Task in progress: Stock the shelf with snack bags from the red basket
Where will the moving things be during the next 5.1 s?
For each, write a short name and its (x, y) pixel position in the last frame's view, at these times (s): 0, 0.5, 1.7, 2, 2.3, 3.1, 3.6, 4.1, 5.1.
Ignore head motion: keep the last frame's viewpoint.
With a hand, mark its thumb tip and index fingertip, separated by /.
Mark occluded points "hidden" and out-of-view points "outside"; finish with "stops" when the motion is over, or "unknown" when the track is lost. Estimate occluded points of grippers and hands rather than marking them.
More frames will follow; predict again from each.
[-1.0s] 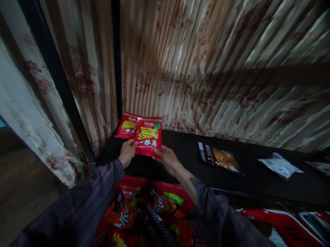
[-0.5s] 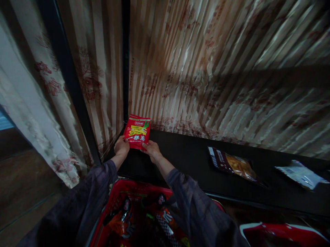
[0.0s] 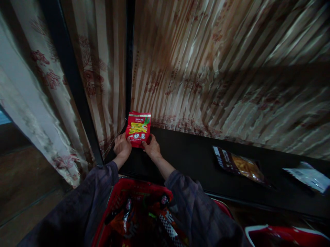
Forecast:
left hand: (128, 138)/(126, 134) (136, 140)/(133, 132) (143, 164)/(149, 157) outside/(163, 240) outside outside outside unknown
right hand: (143, 141)/(149, 134) (141, 142)/(146, 136) (155, 159)/(150, 149) outside/(181, 242) outside outside/(198, 240) outside/(193, 241) outside/(199, 243) outside

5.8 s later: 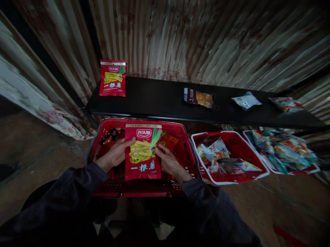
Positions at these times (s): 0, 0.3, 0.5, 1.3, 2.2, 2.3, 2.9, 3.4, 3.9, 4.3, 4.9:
red snack bag with yellow sticks pictured: (143, 152) (145, 153) (149, 147) (143, 128) (146, 131) (146, 131) (150, 130) stops
left hand: (137, 139)/(141, 137) (141, 142)/(145, 141) (144, 150)/(146, 147) (136, 139)/(139, 134) (144, 152)/(144, 143) (144, 152)/(144, 143) (143, 145)/(143, 142) (145, 151)/(143, 146) (140, 144)/(142, 143) (134, 143)/(137, 137) (136, 144)/(141, 139)
right hand: (155, 150)/(151, 146) (159, 145)/(156, 144) (165, 140)/(163, 139) (154, 151)/(154, 144) (154, 152)/(155, 145) (154, 152)/(156, 144) (152, 155)/(153, 146) (155, 154)/(154, 143) (155, 154)/(157, 146) (157, 151)/(159, 146) (157, 153)/(157, 142)

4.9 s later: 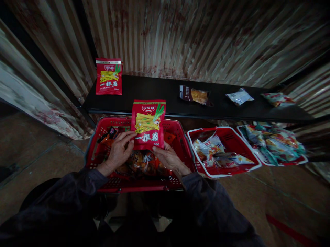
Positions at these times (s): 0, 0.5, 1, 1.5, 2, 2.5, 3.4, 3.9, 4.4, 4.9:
red snack bag with yellow sticks pictured: (148, 125) (146, 122) (130, 126) (145, 148) (147, 147) (136, 136) (134, 137) (143, 128) (142, 129) (145, 125)
left hand: (133, 141)/(138, 135) (139, 145)/(138, 129) (138, 144)/(139, 138) (144, 152)/(147, 152) (138, 142)/(143, 144) (124, 129)/(132, 129) (114, 121)/(120, 126) (131, 134)/(133, 134) (133, 136)/(135, 137) (137, 143)/(138, 144)
right hand: (153, 149)/(153, 138) (150, 149)/(151, 136) (138, 166)/(139, 147) (162, 138)/(158, 136) (162, 137)/(159, 137) (154, 145)/(150, 142) (150, 147)/(146, 146) (156, 142)/(154, 140) (157, 141)/(154, 140) (159, 141)/(156, 135)

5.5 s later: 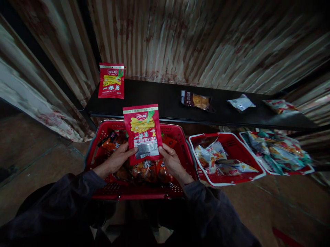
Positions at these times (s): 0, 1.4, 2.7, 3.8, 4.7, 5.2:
red snack bag with yellow sticks pictured: (143, 132) (158, 139) (147, 133) (154, 142) (143, 153) (145, 153)
left hand: (139, 149)/(142, 143) (143, 156)/(146, 144) (144, 154)/(142, 143) (147, 163)/(146, 151) (136, 141)/(141, 143) (136, 144)/(140, 145)
right hand: (159, 147)/(155, 143) (159, 156)/(155, 149) (152, 156)/(153, 145) (166, 143)/(163, 141) (159, 147)/(154, 145) (158, 146)/(154, 146)

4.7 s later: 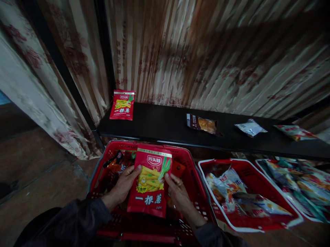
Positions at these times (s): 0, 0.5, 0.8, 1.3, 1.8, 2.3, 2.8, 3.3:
red snack bag with yellow sticks pictured: (150, 181) (151, 181) (153, 181) (149, 176) (149, 177) (142, 162) (147, 156) (145, 153)
left hand: (143, 167)/(147, 168) (143, 170)/(146, 171) (145, 176)/(150, 178) (142, 171)/(145, 172) (141, 169)/(147, 171) (132, 159)/(138, 159) (135, 166)/(138, 165) (132, 163)/(135, 162)
right hand: (166, 175)/(161, 172) (166, 174)/(161, 172) (169, 171)/(164, 171) (162, 176)/(161, 170) (163, 175)/(163, 171) (156, 170)/(156, 168) (158, 167)/(161, 165) (152, 169)/(157, 163)

